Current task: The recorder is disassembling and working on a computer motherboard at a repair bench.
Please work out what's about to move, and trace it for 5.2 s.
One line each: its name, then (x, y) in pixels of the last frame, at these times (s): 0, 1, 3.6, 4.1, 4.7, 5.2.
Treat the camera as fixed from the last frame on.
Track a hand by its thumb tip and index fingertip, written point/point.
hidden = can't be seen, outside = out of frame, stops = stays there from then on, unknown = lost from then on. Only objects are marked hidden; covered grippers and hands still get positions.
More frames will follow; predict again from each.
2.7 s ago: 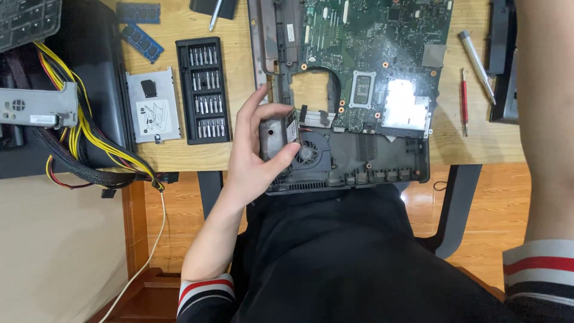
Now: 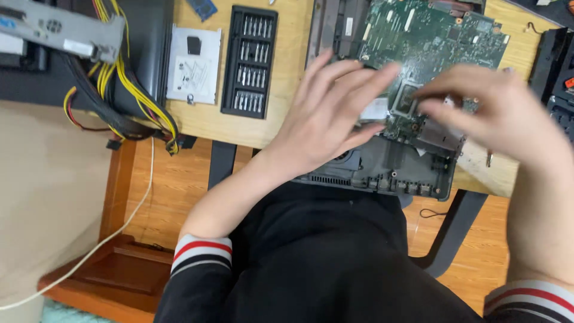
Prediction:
small wireless card with white label: (375, 109) (419, 132) (541, 71) (440, 68) (544, 58) (515, 83)
green laptop motherboard: (430, 67) (430, 67) (432, 56) (365, 36) (435, 53) (435, 71)
left hand: (382, 127)/(387, 68) (404, 122)/(417, 101) (359, 1)/(349, 4) outside outside/(360, 10) (367, 13)/(377, 10)
right hand: (428, 107)/(426, 90) (428, 146)/(389, 131) (554, 90)/(520, 70) (457, 80)/(425, 73) (565, 69)/(526, 61) (529, 99)/(503, 89)

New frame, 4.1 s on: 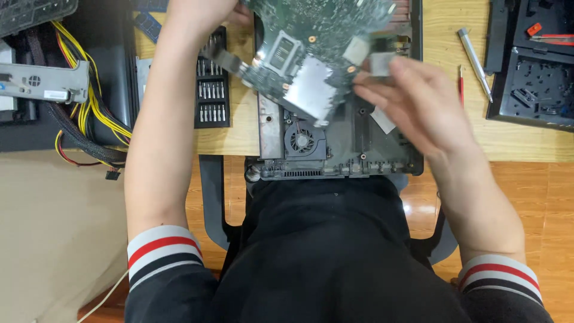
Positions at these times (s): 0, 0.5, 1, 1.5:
small wireless card with white label: (383, 56) (486, 25) (471, 54) (502, 63)
green laptop motherboard: (314, 40) (381, 43) (387, 58) (418, 64)
black laptop bottom case with fan: (339, 85) (339, 85) (339, 85) (310, 76)
left hand: outside/(245, 0) (301, 7)/(305, 17) (307, 19)/(319, 14) (283, 68)/(249, 38)
right hand: (400, 64)/(373, 63) (507, 32)/(471, 31) (487, 66)/(462, 62) (518, 78)/(497, 65)

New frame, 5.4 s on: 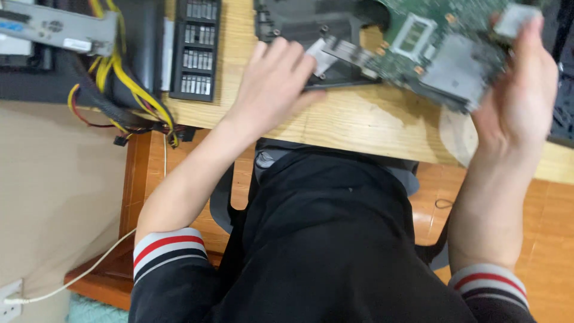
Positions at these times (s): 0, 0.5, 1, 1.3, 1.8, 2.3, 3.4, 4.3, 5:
small wireless card with white label: (518, 18) (490, 29) (461, 41) (374, 99) (382, 101) (384, 93) (375, 115) (370, 113) (369, 112)
green laptop motherboard: (439, 36) (423, 35) (402, 34) stops
black laptop bottom case with fan: (345, 31) (325, 27) (317, 28) stops
red pry tool: hidden hidden hidden (505, 79) (528, 91) (523, 84) (442, 122) (419, 133) (451, 120)
left hand: (322, 99)/(307, 69) (283, 60)/(289, 40) (394, 170)/(419, 157) (451, 219)/(483, 207) (361, 121)/(379, 102) (369, 114)/(378, 85) (364, 129)/(378, 88) (360, 126)/(371, 107) (361, 126)/(371, 84)

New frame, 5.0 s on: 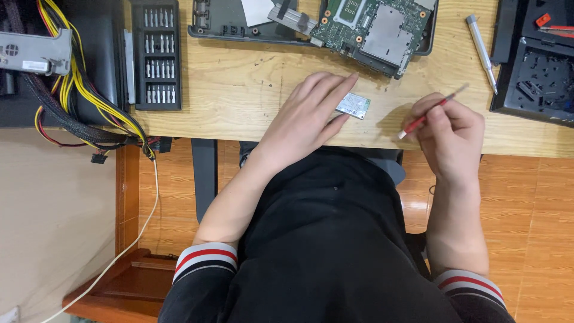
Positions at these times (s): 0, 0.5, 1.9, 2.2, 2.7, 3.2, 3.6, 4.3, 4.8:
small wireless card with white label: (352, 105) (343, 97) (354, 103) (354, 107) (355, 106) (354, 104) (354, 106) (357, 106) (358, 106)
red pry tool: (433, 110) (393, 145) (403, 109) (409, 109) (402, 114) (403, 111) (400, 116) (402, 117) (405, 118)
left hand: (346, 119)/(352, 75) (382, 140)/(392, 121) (358, 118)/(361, 91) (357, 121)/(361, 95) (358, 123)/(362, 95) (356, 121)/(353, 104) (352, 115)/(350, 105) (352, 108)/(351, 99) (352, 105)/(351, 97)
right hand: (428, 108)/(413, 115) (395, 144)/(372, 153) (385, 109)/(379, 102) (389, 109)/(385, 106) (379, 115)/(374, 108) stops

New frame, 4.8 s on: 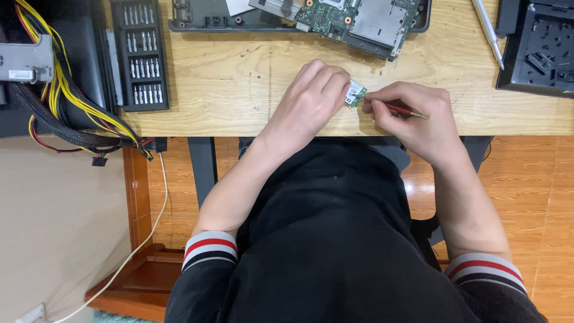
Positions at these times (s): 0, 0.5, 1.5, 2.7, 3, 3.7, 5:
small wireless card with white label: (353, 92) (354, 92) (350, 88) (350, 88) (350, 88) (341, 94) (345, 74)
red pry tool: (395, 108) (391, 107) (392, 107) outside (573, 36) (559, 88) (414, 107)
small white sticker piece: hidden hidden (339, 60) (505, 12) outside (551, 3) (551, 3)
left hand: (347, 92)/(345, 83) (348, 92)/(346, 82) (336, 70)/(330, 60) (352, 104)/(360, 99) (351, 109)/(359, 105) (321, 92)/(316, 82) (343, 91)/(334, 62)
right hand: (372, 103)/(370, 96) (370, 102)/(367, 96) (374, 102)/(371, 97) outside (567, 28)/(563, 13) (531, 62)/(520, 50) (407, 100)/(392, 90)

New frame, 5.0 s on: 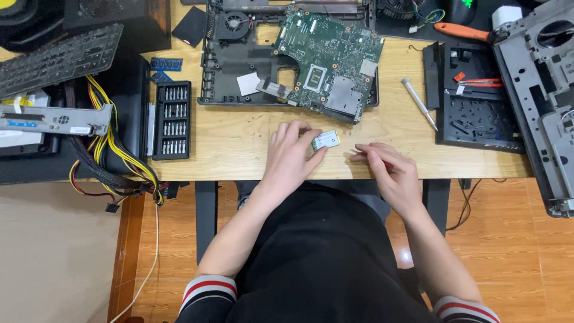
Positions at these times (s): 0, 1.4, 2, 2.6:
small wireless card with white label: (326, 140) (320, 152) stops
red pry tool: (377, 157) (377, 146) (364, 147) (362, 147)
left hand: (325, 150)/(317, 132) (327, 162)/(323, 143) stops
right hand: (370, 152)/(359, 147) (367, 148)/(360, 143) (351, 148)/(344, 148) (348, 148)/(342, 148)

